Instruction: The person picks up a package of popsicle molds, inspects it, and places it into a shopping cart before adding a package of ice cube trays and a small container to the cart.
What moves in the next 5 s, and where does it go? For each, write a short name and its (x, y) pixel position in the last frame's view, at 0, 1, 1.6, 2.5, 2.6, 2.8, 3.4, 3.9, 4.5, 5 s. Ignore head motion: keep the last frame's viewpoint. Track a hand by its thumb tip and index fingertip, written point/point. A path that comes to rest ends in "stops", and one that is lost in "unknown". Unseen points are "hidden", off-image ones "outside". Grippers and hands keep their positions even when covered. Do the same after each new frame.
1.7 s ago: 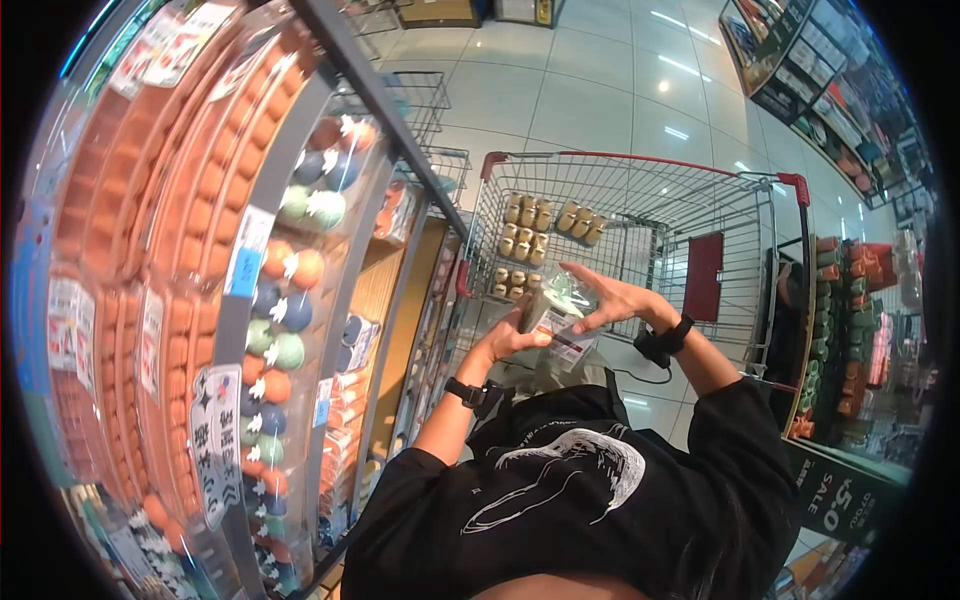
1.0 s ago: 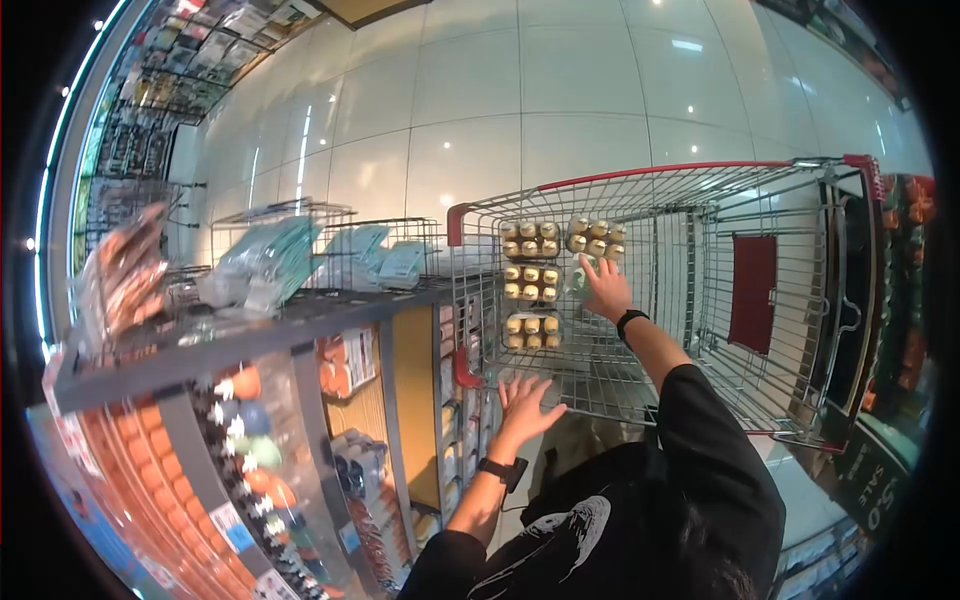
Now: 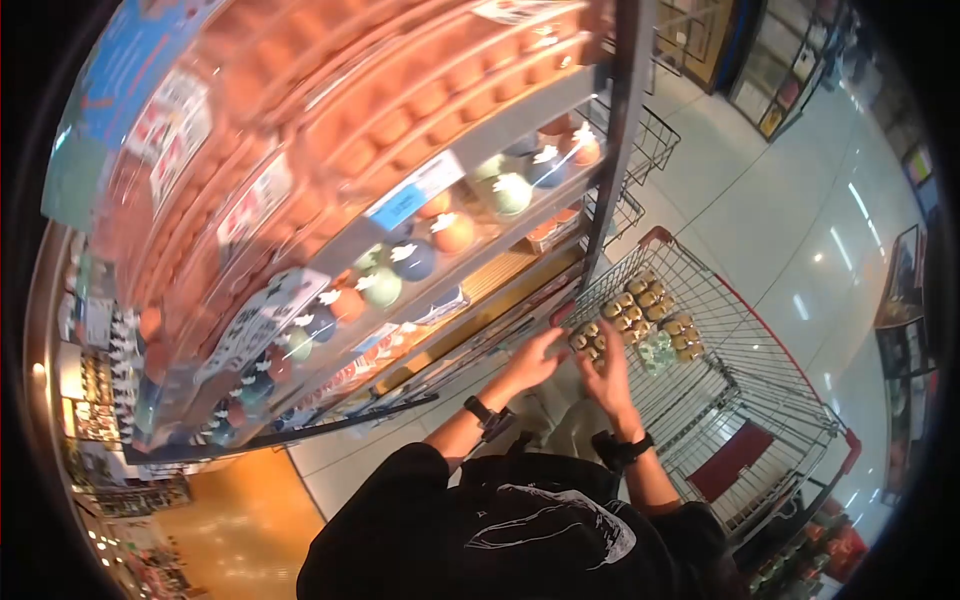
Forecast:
blue popsicle mold pack: (442, 304) (440, 318) (613, 343) (617, 377) (617, 374) (629, 369) stops
pink popsicle mold pack: hidden hidden hidden hidden hidden hidden (391, 342) (397, 345) (432, 328) (585, 354)
left hand: (562, 351)/(564, 332) (459, 355)/(435, 331) (514, 381)/(515, 356) (589, 376)/(593, 357) (599, 376)/(602, 357) (595, 372)/(599, 353) (436, 361)/(436, 347) (419, 363)/(390, 346) (434, 361)/(428, 348) (553, 400)/(560, 389)
right hand: (582, 356)/(600, 321) (450, 335)/(428, 281) (606, 380)/(640, 350) (612, 392)/(636, 378) (619, 393)/(637, 378) (630, 369)/(643, 354) (446, 372)/(449, 336) (383, 340)/(385, 327) (407, 355)/(437, 300) (575, 390)/(611, 331)

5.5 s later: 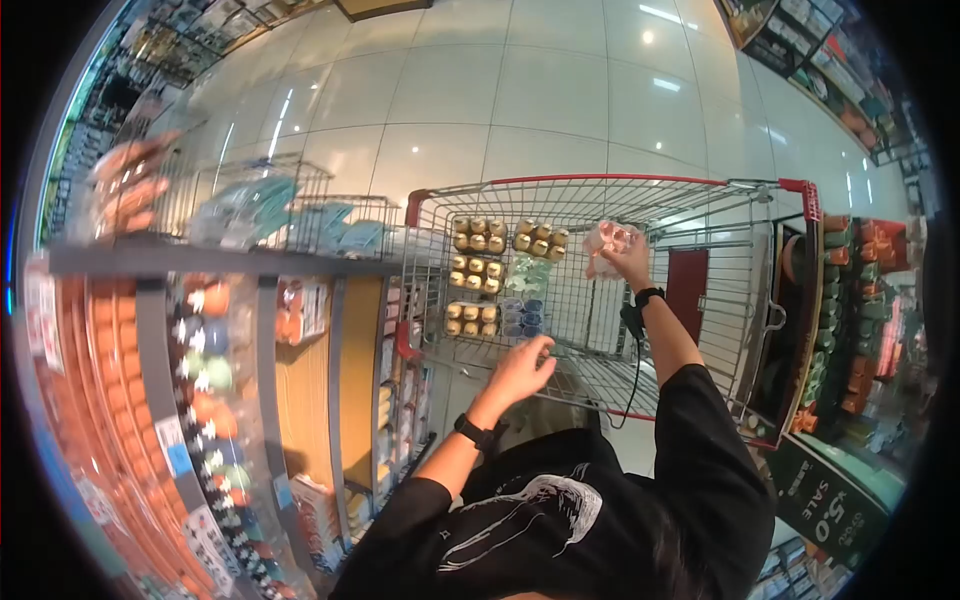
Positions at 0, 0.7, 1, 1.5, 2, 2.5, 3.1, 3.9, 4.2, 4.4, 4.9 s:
pink popsicle mold pack: (612, 249) (566, 286) (556, 284) (564, 285) stops
pink popsicle mold pack: hidden hidden hidden hidden (316, 509) (321, 519) (325, 495) (545, 343) (573, 333) (562, 323) (560, 334)
left hand: (554, 360)/(549, 344) (570, 355)/(565, 342) (579, 362)/(574, 347) (522, 398)/(518, 380) (354, 474)/(350, 463) (350, 503)/(340, 498) (321, 510)/(331, 485) (517, 395)/(510, 373) (557, 377)/(548, 359) (556, 379)/(547, 364) (552, 380)/(542, 367)
right hand: (602, 249)/(627, 232) (574, 302)/(566, 271) (562, 298)/(557, 275) (532, 310)/(537, 279) (362, 494)/(338, 473) (317, 518)/(306, 509) (320, 499)/(315, 487) (555, 363)/(562, 300) (561, 348)/(564, 309) (555, 338)/(554, 308) (562, 350)/(558, 341)

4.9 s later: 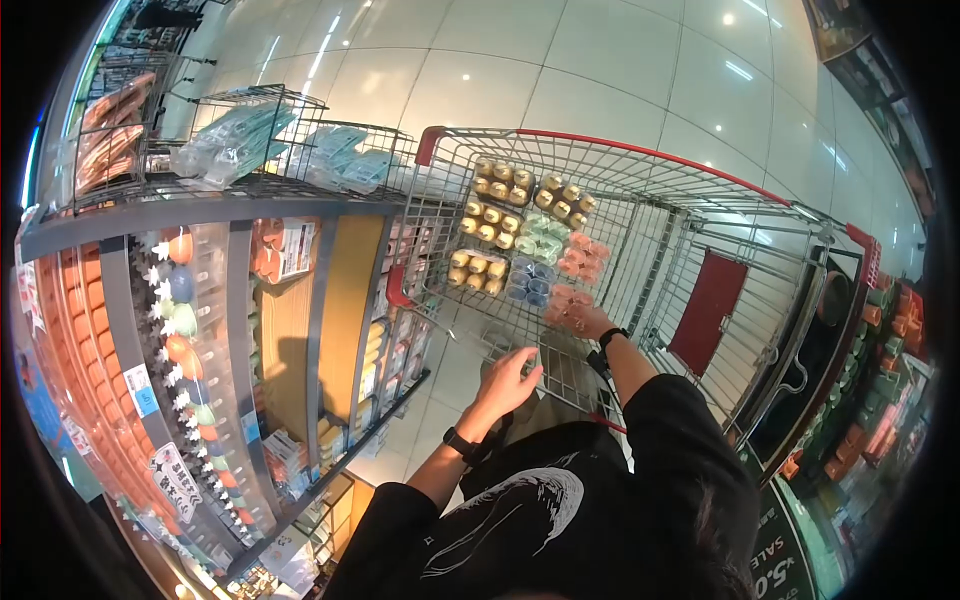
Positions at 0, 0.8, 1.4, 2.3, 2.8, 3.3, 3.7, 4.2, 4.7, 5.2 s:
pink popsicle mold pack: (283, 454) (283, 454) (283, 454) (285, 460) (289, 429) (300, 437) (365, 427) (526, 304) (636, 228) (608, 225)
left hand: (540, 368)/(534, 350) (458, 387)/(455, 368) (313, 456)/(305, 456) (319, 448)/(300, 440) (300, 446)/(278, 443) (316, 465)/(300, 451) (374, 460)/(367, 441) (479, 404)/(469, 371) (510, 351)/(496, 329) (518, 351)/(503, 333)
right hand: (567, 325)/(565, 314) (516, 324)/(516, 308) (305, 464)/(292, 445) (273, 473)/(267, 459) (273, 420)/(274, 399) (283, 429)/(304, 395) (366, 436)/(394, 402) (521, 312)/(567, 264) (614, 242)/(651, 216) (600, 246)/(620, 211)

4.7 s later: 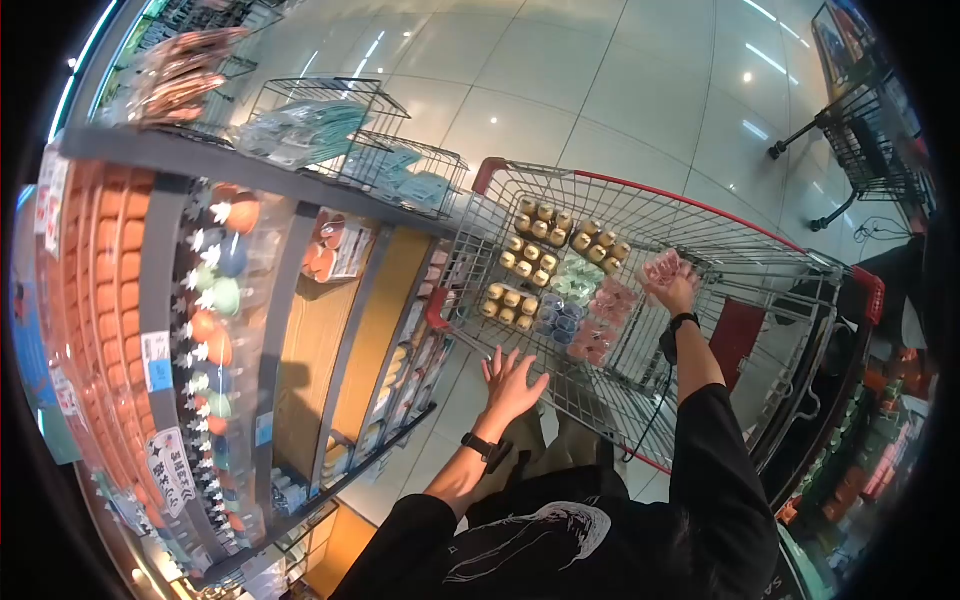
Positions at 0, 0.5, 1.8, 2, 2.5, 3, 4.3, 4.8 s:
pink popsicle mold pack: (665, 274) (638, 271) hidden hidden (580, 374) stops
wire shopping cart with red trim: (653, 315) (653, 315) (653, 315) (653, 315) (653, 315) (653, 315) (609, 380) (594, 387)
left hand: (547, 380)/(533, 359) (554, 380)/(540, 363) (303, 444)/(318, 460) (276, 464)/(296, 474) (337, 454)/(339, 450) (457, 409)/(446, 380) (509, 441)/(500, 398) (492, 443)/(480, 399)
right hand: (643, 286)/(678, 264) (630, 290)/(650, 258) (254, 407)/(246, 369) (245, 404)/(244, 393) (346, 432)/(344, 411) (499, 433)/(514, 403) (508, 447)/(528, 454) (499, 433)/(507, 437)

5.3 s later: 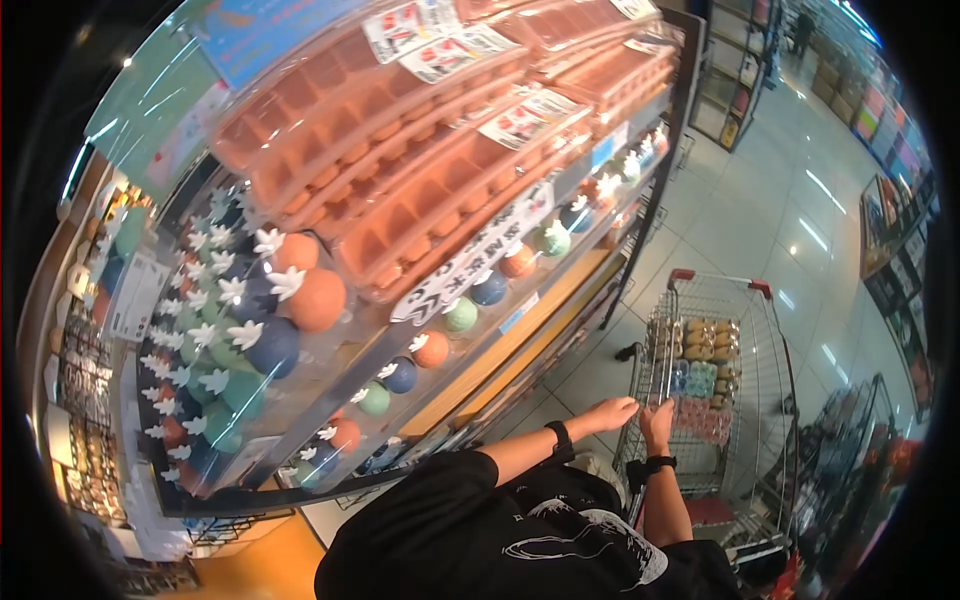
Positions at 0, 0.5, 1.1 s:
wire shopping cart with red trim: (717, 420) (725, 403) (766, 409)
right hand: (647, 407)/(668, 398) (663, 399)/(675, 394) (683, 380)/(697, 380)

